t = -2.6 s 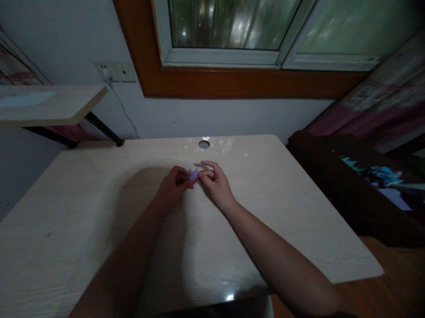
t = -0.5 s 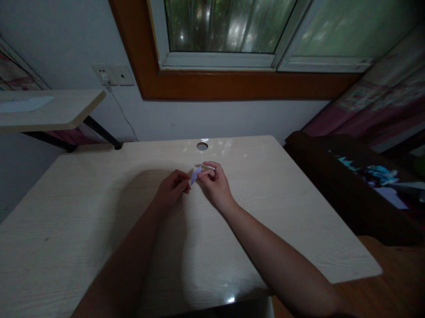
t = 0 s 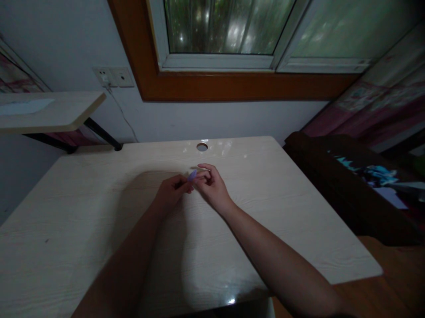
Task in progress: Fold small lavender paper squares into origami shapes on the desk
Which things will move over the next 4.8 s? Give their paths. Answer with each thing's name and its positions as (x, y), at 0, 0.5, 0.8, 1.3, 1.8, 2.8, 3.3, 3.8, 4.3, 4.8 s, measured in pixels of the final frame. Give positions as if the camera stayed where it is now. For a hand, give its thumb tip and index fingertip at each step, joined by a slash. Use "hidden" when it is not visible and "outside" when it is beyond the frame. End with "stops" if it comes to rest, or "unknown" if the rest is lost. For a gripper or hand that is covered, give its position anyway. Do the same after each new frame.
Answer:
right hand: (195, 181)/(199, 167) (197, 180)/(201, 166) (200, 179)/(203, 167) (195, 180)/(200, 167) (195, 180)/(201, 166) (202, 174)/(207, 163) (196, 180)/(201, 166) (194, 182)/(200, 166) (196, 180)/(202, 165) (197, 178)/(203, 165)

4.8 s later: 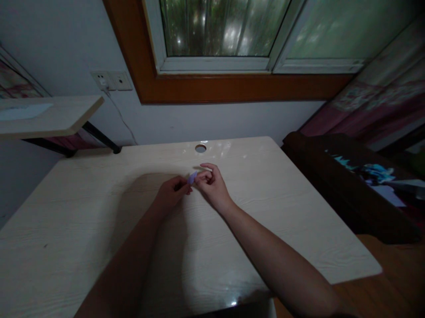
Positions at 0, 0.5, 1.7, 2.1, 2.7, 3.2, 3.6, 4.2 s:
right hand: (196, 180)/(201, 167) (193, 183)/(200, 170) (196, 179)/(203, 168) (194, 182)/(200, 168) (201, 175)/(208, 165) (199, 176)/(205, 166) (194, 181)/(194, 176) (192, 183)/(191, 182)

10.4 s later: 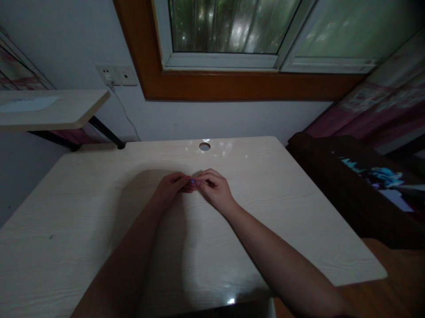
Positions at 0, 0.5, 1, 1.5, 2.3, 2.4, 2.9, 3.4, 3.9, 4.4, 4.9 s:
right hand: (197, 181)/(194, 182) (196, 181)/(194, 181) (197, 181)/(195, 180) (196, 181)/(196, 180) stops

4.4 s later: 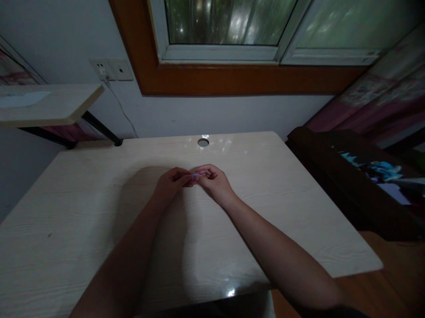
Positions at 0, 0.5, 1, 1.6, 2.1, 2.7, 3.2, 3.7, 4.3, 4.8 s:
left hand: (191, 176)/(189, 174) (188, 172)/(185, 174) (194, 178)/(195, 180) (194, 179)/(195, 181) (195, 181)/(195, 183) (197, 184)/(197, 188) (195, 181)/(194, 186) stops
right hand: (195, 178)/(197, 173) (196, 175)/(196, 174) (197, 173)/(197, 173) (195, 175)/(194, 178) (194, 176)/(194, 179) (194, 176)/(196, 180) (197, 172)/(195, 176) (194, 177)/(196, 180) stops

